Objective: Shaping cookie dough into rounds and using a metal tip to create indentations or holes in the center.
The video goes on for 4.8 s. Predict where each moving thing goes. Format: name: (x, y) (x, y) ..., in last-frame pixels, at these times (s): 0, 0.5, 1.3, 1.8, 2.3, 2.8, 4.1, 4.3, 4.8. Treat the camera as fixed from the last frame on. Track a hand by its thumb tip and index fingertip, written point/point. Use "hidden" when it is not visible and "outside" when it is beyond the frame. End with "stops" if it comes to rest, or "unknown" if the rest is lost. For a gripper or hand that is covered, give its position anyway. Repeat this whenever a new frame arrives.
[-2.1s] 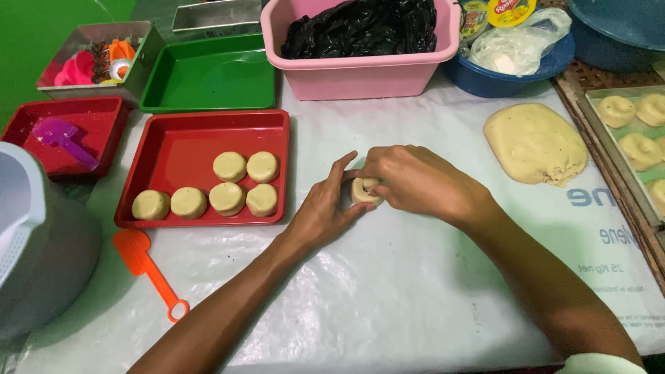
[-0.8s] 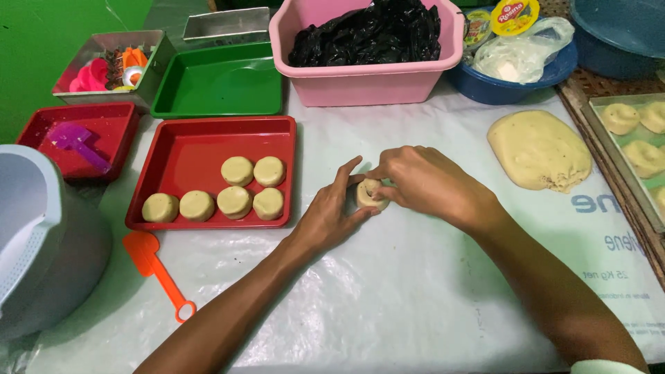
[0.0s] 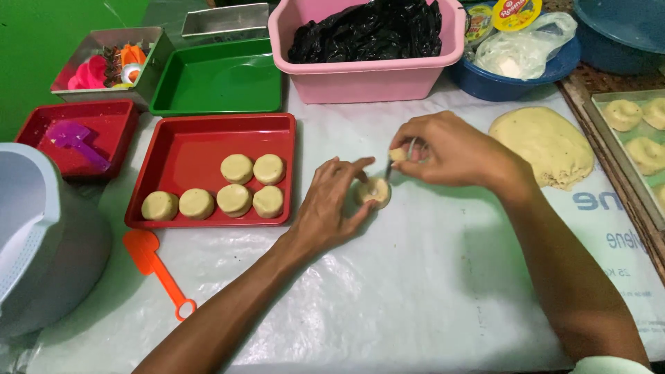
metal piping tip: (394, 161) (397, 191) (401, 199) stops
round of cookie dough: (374, 192) (377, 195) (378, 196) (377, 195) (373, 195) (372, 196) (364, 179) (364, 174) (397, 162)
left hand: (371, 204)/(373, 158) (376, 221)/(392, 176) (379, 223)/(382, 182) (369, 202)/(375, 171) (358, 190)/(351, 174) (362, 191)/(358, 182) (361, 185)/(344, 156) (365, 192)/(346, 154) (394, 179)/(369, 139)
right hand: (402, 168)/(397, 149) (398, 182)/(401, 181) (394, 181)/(393, 174) (388, 180)/(383, 170) (376, 188)/(376, 179) (371, 196)/(371, 181) (370, 172)/(361, 167) (371, 171)/(361, 162) (403, 148)/(389, 150)

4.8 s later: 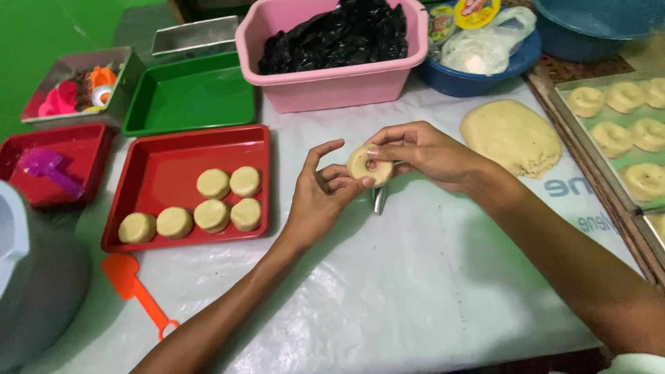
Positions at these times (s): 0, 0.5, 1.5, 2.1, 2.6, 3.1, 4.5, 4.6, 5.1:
round of cookie dough: (370, 165) (571, 160) outside outside outside hidden hidden hidden hidden
left hand: (368, 182)/(342, 144) (514, 191)/(496, 159) outside outside (518, 291)/(534, 242) (340, 258)/(343, 232) (305, 222)/(290, 188) (305, 223)/(290, 188) (305, 225)/(298, 225)
right hand: (374, 152)/(362, 154) (582, 146)/(552, 143) outside outside (621, 220)/(613, 213) (371, 216)/(364, 208) (198, 201)/(206, 191) (196, 201)/(206, 192) (204, 200)/(195, 192)

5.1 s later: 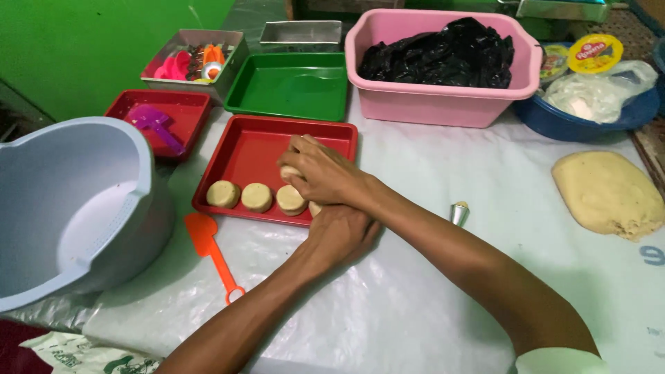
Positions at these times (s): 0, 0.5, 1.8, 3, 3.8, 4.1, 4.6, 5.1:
metal piping tip: (458, 214) (458, 214) (455, 219) (428, 192) (421, 195) stops
round of cookie dough: (292, 171) (401, 179) (415, 202) stops
left hand: (379, 220)/(369, 220) (381, 208)/(374, 182) (428, 222)/(411, 187) stops
right hand: (290, 175)/(283, 165) (407, 172)/(402, 156) (443, 215)/(459, 205) (436, 198)/(422, 180) (430, 197)/(418, 186) stops

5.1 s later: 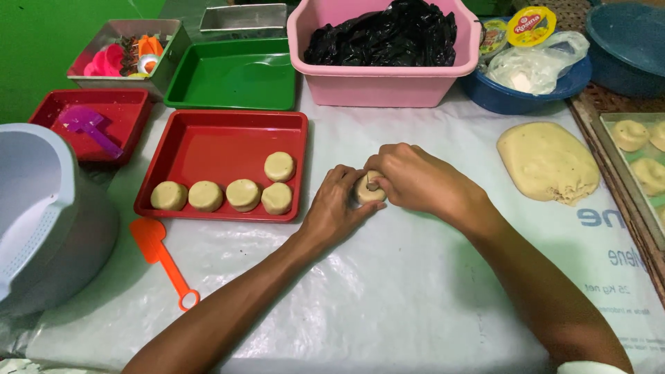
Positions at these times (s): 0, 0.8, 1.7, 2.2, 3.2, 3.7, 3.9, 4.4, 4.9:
metal piping tip: (373, 183) (374, 178) (373, 178) (373, 181) (405, 163) (414, 190) (410, 192) (404, 199) (404, 199)
left hand: (381, 208)/(365, 173) (381, 207)/(365, 172) (381, 207)/(364, 171) (379, 206)/(361, 163) (383, 216)/(389, 177) (374, 213)/(378, 183) (374, 198)/(375, 169) (365, 192)/(356, 183) (361, 182)/(350, 158)
right hand: (379, 182)/(368, 173) (374, 184)/(386, 176) (362, 188)/(389, 177) (367, 184)/(381, 180) (405, 167)/(408, 156) (419, 187)/(410, 176) (413, 191)/(407, 181) (375, 188)/(372, 177) (372, 185)/(367, 172)

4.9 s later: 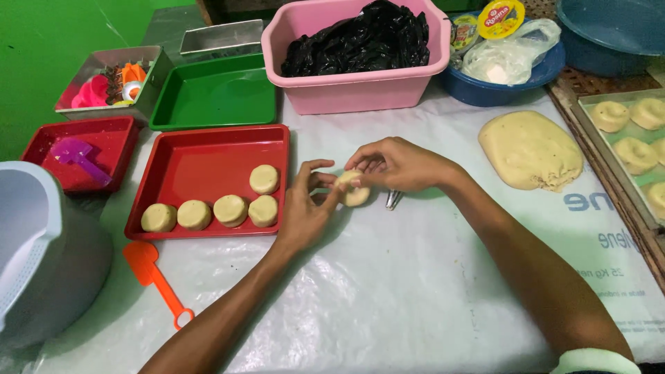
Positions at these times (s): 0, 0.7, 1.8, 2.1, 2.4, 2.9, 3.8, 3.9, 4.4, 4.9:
round of cookie dough: (352, 188) (351, 180) (341, 166) (389, 146) (528, 150) outside outside outside outside hidden
left hand: (344, 186)/(332, 163) (347, 189)/(332, 159) (329, 170)/(312, 149) (387, 165)/(360, 128) (516, 192)/(492, 118) outside outside outside (617, 364)/(657, 329) (389, 257)/(398, 235)
right hand: (355, 188)/(350, 175) (348, 170)/(342, 170) (353, 163)/(342, 148) (406, 145)/(393, 133) (559, 150)/(535, 130) outside outside outside outside (497, 195)/(496, 174)

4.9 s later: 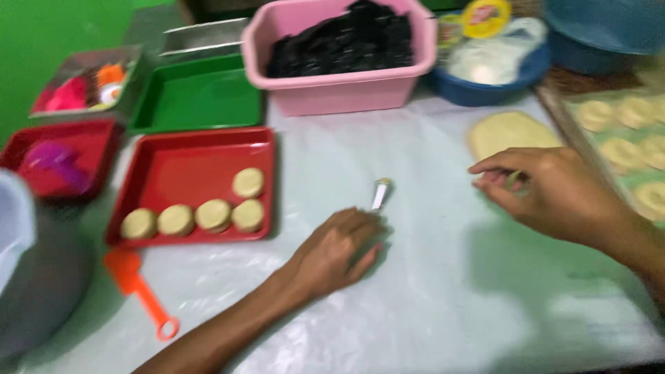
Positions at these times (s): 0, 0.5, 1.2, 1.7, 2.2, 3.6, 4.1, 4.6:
metal piping tip: (381, 193) (381, 193) (381, 193) (381, 193) (390, 182) (359, 189) (350, 191) (350, 192)
round of cookie dough: (248, 183) (248, 183) (258, 186) (243, 167) (337, 207) (345, 204) stops
left hand: (374, 252)/(383, 230) (249, 179)/(238, 167) (269, 185)/(256, 173) (251, 165)/(238, 135) (341, 200)/(339, 183) (360, 225)/(349, 190) stops
right hand: (480, 189)/(479, 169) (314, 196)/(311, 187) (353, 188)/(348, 183) (345, 201)/(340, 194) (374, 158)/(375, 148) (364, 197)/(344, 176) (353, 202)/(335, 184) (353, 197)/(335, 185)

